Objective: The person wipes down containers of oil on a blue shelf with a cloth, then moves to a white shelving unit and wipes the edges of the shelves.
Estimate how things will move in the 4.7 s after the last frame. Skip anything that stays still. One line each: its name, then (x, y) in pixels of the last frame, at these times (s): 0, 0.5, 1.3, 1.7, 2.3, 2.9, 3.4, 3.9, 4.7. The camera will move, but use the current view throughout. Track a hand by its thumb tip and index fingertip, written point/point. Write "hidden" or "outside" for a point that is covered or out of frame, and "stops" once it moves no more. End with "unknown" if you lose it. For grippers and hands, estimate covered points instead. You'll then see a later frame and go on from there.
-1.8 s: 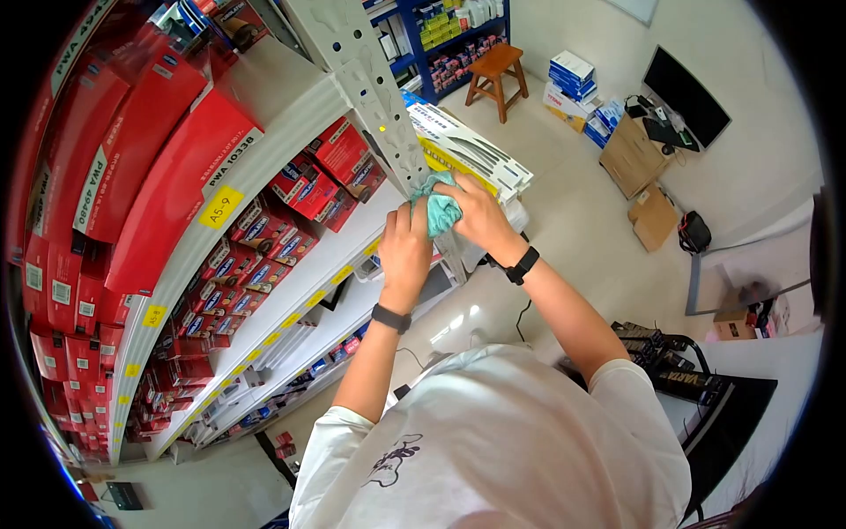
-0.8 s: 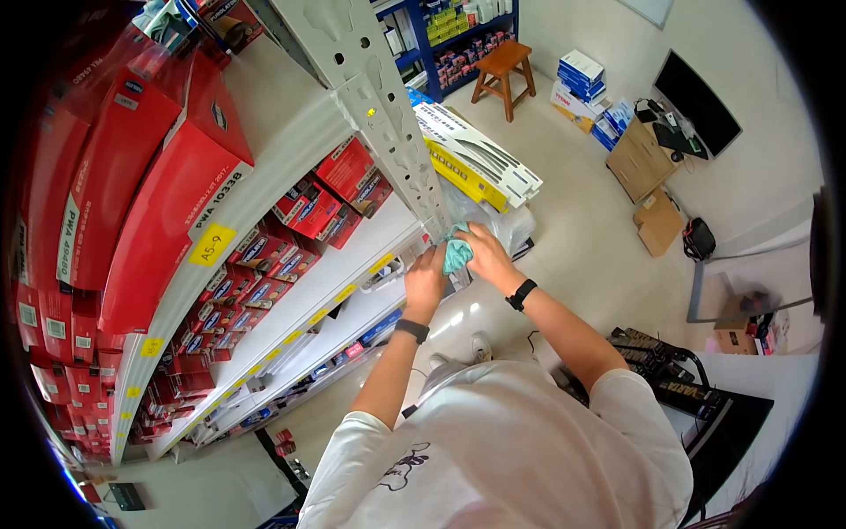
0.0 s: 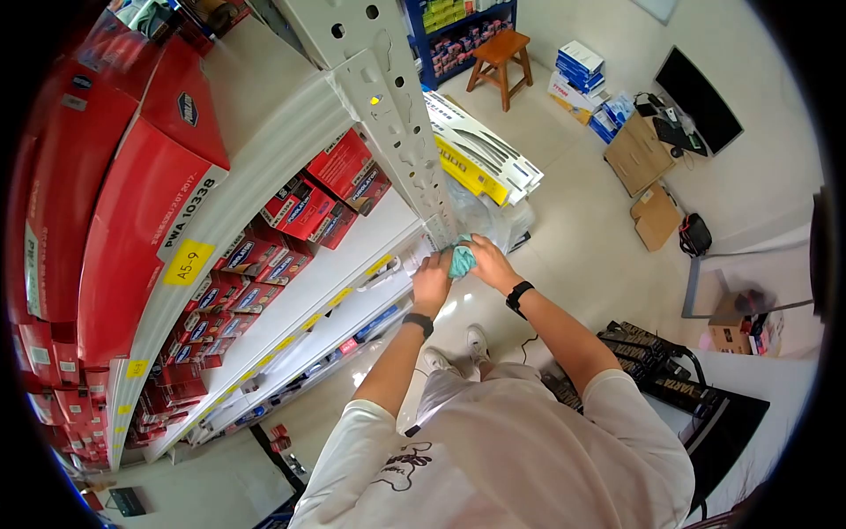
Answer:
teal cleaning cloth: (461, 259) (458, 247) (458, 246) (453, 286) (394, 312) (372, 314) (370, 314) (356, 318) (324, 340)
left hand: (445, 271)/(448, 247) (440, 261)/(443, 233) (439, 261)/(440, 232) (439, 303)/(437, 271) (392, 333)/(376, 305) (373, 331)/(356, 309) (359, 328)/(358, 311) (348, 334)/(348, 318) (318, 357)/(316, 340)
right hand: (471, 263)/(460, 242) (470, 251)/(457, 224) (465, 248)/(454, 223) (468, 290)/(452, 264) (415, 315)/(382, 309) (390, 309)/(368, 302) (381, 306)/(369, 299) (367, 313)/(358, 305) (335, 335)/(327, 329)

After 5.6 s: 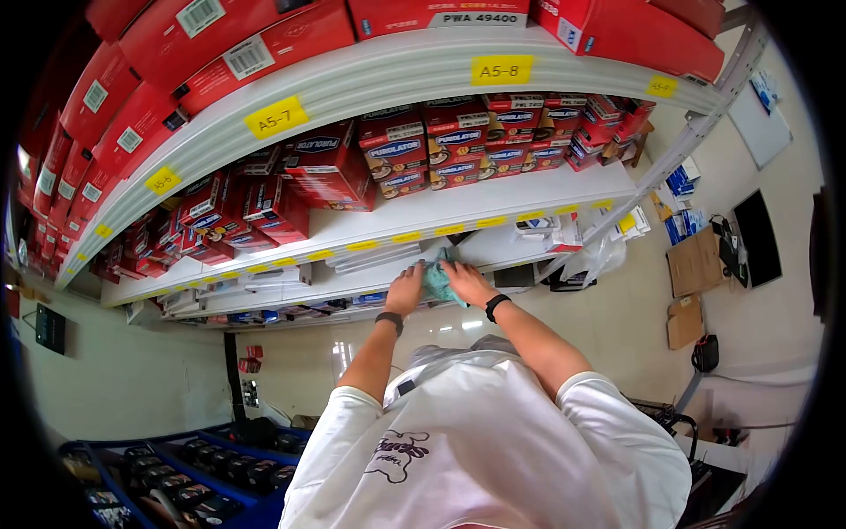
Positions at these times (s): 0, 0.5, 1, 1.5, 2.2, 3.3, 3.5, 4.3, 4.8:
teal cleaning cloth: (438, 278) (471, 273) (476, 268) (480, 268) (452, 272) (407, 281) (394, 284) (345, 292) (341, 296)
left hand: (419, 286)/(421, 261) (456, 278)/(465, 260) (467, 270)/(471, 254) (465, 270)/(474, 254) (435, 278)/(443, 259) (389, 290)/(396, 271) (377, 293)/(383, 275) (329, 300)/(334, 286) (329, 306)/(331, 287)
right hand: (455, 277)/(445, 256) (484, 269)/(478, 248) (495, 275)/(487, 251) (502, 265)/(499, 258) (473, 268)/(472, 262) (428, 277)/(427, 270) (416, 280)/(415, 273) (368, 292)/(364, 280) (358, 293)/(354, 283)

